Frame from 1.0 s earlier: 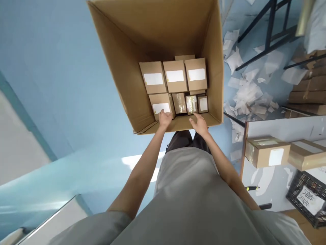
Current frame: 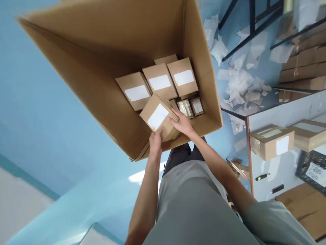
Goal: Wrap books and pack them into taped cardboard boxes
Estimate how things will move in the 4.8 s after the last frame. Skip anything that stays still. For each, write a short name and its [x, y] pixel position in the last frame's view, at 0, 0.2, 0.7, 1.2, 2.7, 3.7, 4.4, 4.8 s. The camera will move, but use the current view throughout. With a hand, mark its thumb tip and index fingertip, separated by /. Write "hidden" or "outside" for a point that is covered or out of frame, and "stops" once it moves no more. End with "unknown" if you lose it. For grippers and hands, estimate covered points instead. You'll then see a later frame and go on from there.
taped cardboard box with long white label: [160, 117] [189, 115] [312, 163] [279, 164] stops
taped cardboard box with long white label: [183, 76] [183, 76] [183, 76] [183, 76] [186, 92] [325, 207] [282, 178] [280, 180]
left hand: [161, 130]/[161, 128] [184, 133]/[182, 128] [287, 165]/[291, 156] [263, 160]/[267, 158] [182, 102]/[175, 96] [305, 232]/[319, 238] [265, 186]/[270, 187] [219, 126]/[223, 119]
right hand: [167, 118]/[168, 110] [196, 128]/[198, 112] [315, 190]/outside [273, 166]/[270, 160] [194, 97]/[198, 94] [301, 212]/[297, 202] [271, 180]/[262, 175] [237, 139]/[230, 139]

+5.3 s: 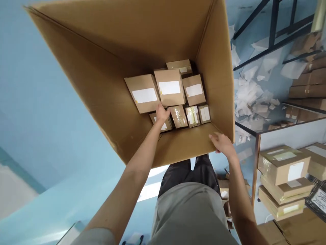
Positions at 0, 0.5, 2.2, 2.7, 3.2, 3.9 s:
taped cardboard box with long white label: [290, 189] [290, 189] [290, 189] [290, 189] [288, 187] [311, 216]
taped cardboard box with long white label: [285, 206] [285, 206] [285, 206] [286, 204] [281, 200] [320, 238]
taped cardboard box with several white labels: [170, 87] [176, 86] [311, 176] [301, 168] stops
left hand: [169, 109]/[164, 102] [178, 105]/[169, 97] [320, 191]/[321, 186] [293, 181]/[293, 173] [286, 189]/[282, 175] [310, 219]/[306, 207]
right hand: [207, 133]/[208, 133] [182, 96]/[188, 94] outside [287, 199]/[288, 209] [285, 208]/[274, 200] [316, 240]/[304, 230]

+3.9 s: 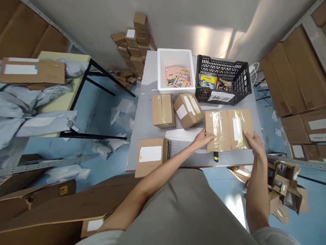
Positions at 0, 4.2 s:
taped cardboard box with square white label: [151, 157] [173, 149]
taped cardboard box with long white label: [218, 130] [196, 112]
taped cardboard box with long white label: [240, 129] [212, 112]
left hand: [215, 136]/[212, 129] [159, 149]/[160, 144]
right hand: [243, 132]/[244, 130] [186, 152]/[189, 143]

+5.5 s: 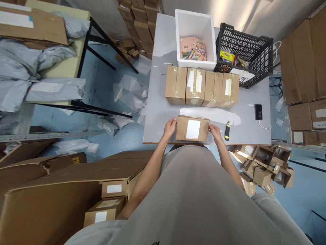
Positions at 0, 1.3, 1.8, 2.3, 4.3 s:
right hand: [209, 122]/[206, 126] [212, 115]/[209, 123] [209, 125]/[205, 126] [208, 119]/[206, 124] [211, 127]/[209, 128]

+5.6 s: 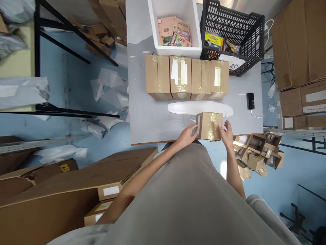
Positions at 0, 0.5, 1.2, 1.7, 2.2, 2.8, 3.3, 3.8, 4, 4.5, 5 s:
taped cardboard box with square white label: [210, 126] [184, 122] [183, 121] [187, 123] [187, 124] [194, 125] [199, 125] [185, 122] [182, 123] [167, 123] [153, 126]
left hand: [198, 132]/[199, 126] [175, 126]/[176, 124] [174, 126]/[172, 121] [172, 124]/[170, 120] [173, 124]/[170, 120] [182, 127]/[175, 120] [193, 134]/[188, 121] [177, 129]/[175, 120] [171, 125]/[168, 121] [155, 126]/[153, 123] [151, 128]/[151, 127]
right hand: [219, 124]/[224, 119] [178, 131]/[190, 116] [193, 121]/[198, 113] [194, 124]/[195, 122] [196, 121]/[204, 116] [202, 125]/[209, 120] [203, 122]/[199, 124] [199, 120]/[200, 119] [195, 123]/[201, 118] [170, 133]/[174, 121] [132, 152]/[133, 134]

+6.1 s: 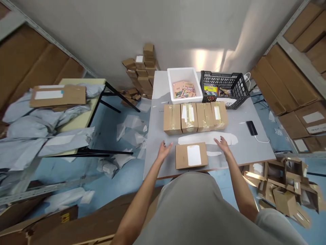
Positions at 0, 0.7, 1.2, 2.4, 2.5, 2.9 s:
taped cardboard box with long white label: [205, 116] [202, 117] [193, 117] stops
taped cardboard box with long white label: [220, 115] [217, 115] [208, 115] stops
taped cardboard box with several white labels: [189, 118] [186, 118] [176, 119] stops
plain taped cardboard box: [172, 118] [169, 119] [159, 121] stops
black and yellow utility knife: [228, 151] [228, 151] [228, 151] [212, 155] stops
left hand: [175, 142]/[167, 140] [173, 126]/[166, 122] [163, 130]/[152, 127] [177, 152]/[176, 149] [178, 159]/[176, 154] [181, 165]/[177, 155]
right hand: [213, 139]/[218, 136] [216, 122]/[218, 120] [217, 129]/[224, 125] [211, 147]/[211, 150] [212, 150]/[211, 150] [211, 150]/[211, 149]

